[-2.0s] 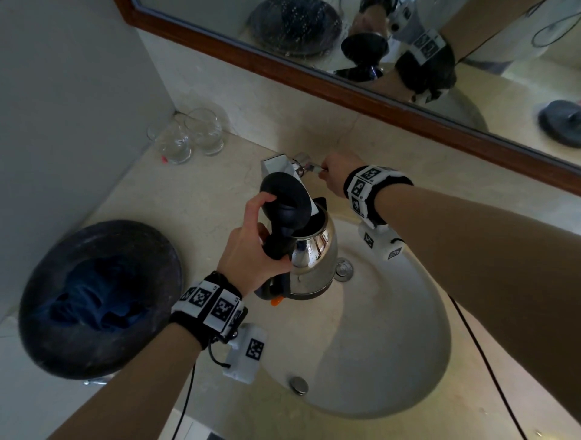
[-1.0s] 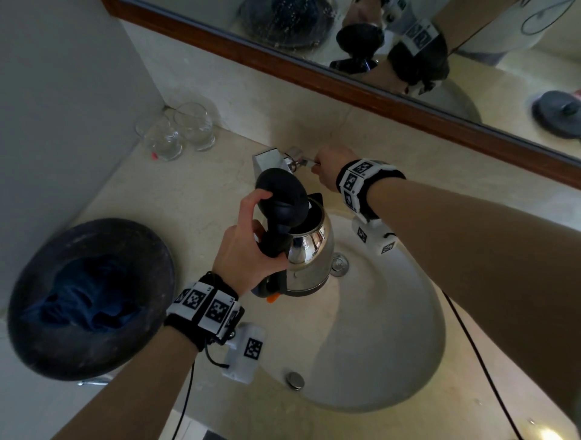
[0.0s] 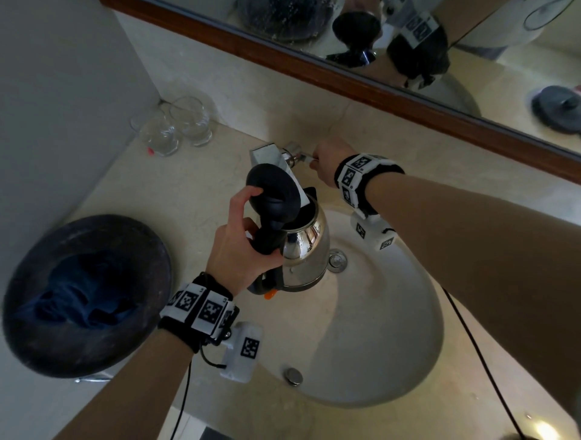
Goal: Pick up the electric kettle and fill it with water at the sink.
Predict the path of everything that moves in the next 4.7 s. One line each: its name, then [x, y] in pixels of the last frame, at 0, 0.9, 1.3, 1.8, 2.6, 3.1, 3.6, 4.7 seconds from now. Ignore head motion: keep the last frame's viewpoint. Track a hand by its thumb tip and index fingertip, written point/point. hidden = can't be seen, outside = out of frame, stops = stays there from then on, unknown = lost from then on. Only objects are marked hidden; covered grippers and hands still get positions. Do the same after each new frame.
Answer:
right hand: [315, 163]/[322, 168] [314, 163]/[320, 166] [314, 164]/[319, 167] [314, 163]/[321, 167] [314, 162]/[321, 167] [314, 163]/[321, 166] [314, 163]/[321, 166] [305, 171]/[312, 179]

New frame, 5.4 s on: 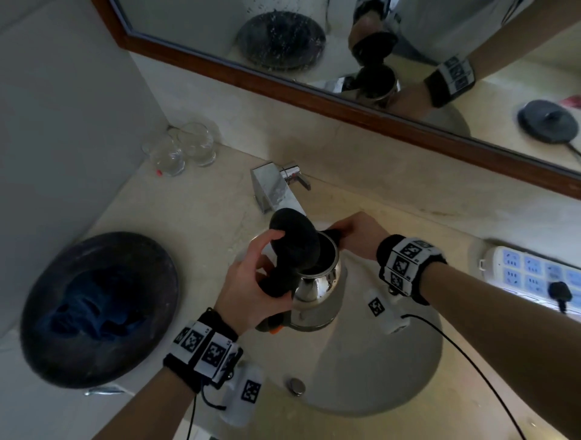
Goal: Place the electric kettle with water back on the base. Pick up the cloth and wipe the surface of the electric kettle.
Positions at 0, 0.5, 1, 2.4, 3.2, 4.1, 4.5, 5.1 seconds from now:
steel electric kettle: [307, 281] [343, 267] [430, 254] outside outside outside stops
dark blue cloth: [96, 307] [96, 307] [96, 307] [96, 307] [96, 307] [96, 307] [96, 307] [76, 323]
left hand: [296, 293]/[284, 232] [323, 287]/[336, 236] [421, 264]/[448, 204] outside outside [308, 368]/[271, 149] outside [49, 328]/[43, 272]
right hand: [336, 242]/[323, 238] [392, 236]/[374, 221] [532, 222]/[517, 202] outside outside unknown

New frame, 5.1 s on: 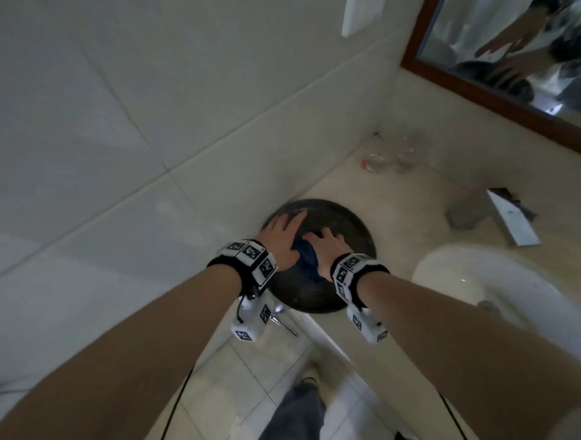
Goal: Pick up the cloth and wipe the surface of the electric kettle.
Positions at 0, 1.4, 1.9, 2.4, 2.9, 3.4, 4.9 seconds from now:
dark blue cloth: [307, 257] hidden outside outside outside outside outside

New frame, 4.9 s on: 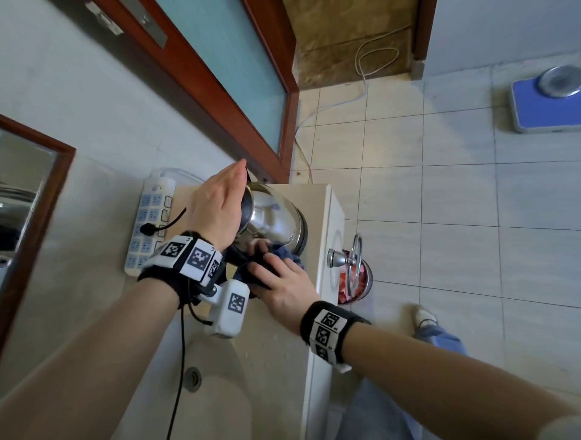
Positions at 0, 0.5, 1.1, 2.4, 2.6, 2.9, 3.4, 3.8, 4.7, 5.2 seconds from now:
dark blue cloth: [271, 264] [281, 263] [254, 171] [257, 263] [288, 268] [298, 214] [49, 136] outside outside hidden
left hand: [237, 169]/[245, 159] [239, 170]/[244, 159] [243, 170]/[233, 150] [243, 169]/[239, 154] [244, 171]/[240, 154] [241, 177]/[231, 149] [89, 154]/[74, 143] outside outside outside
right hand: [258, 284]/[247, 282] [291, 273]/[283, 262] [257, 164]/[249, 166] [252, 274]/[256, 262] [285, 271]/[283, 260] [293, 208]/[286, 200] outside outside outside outside

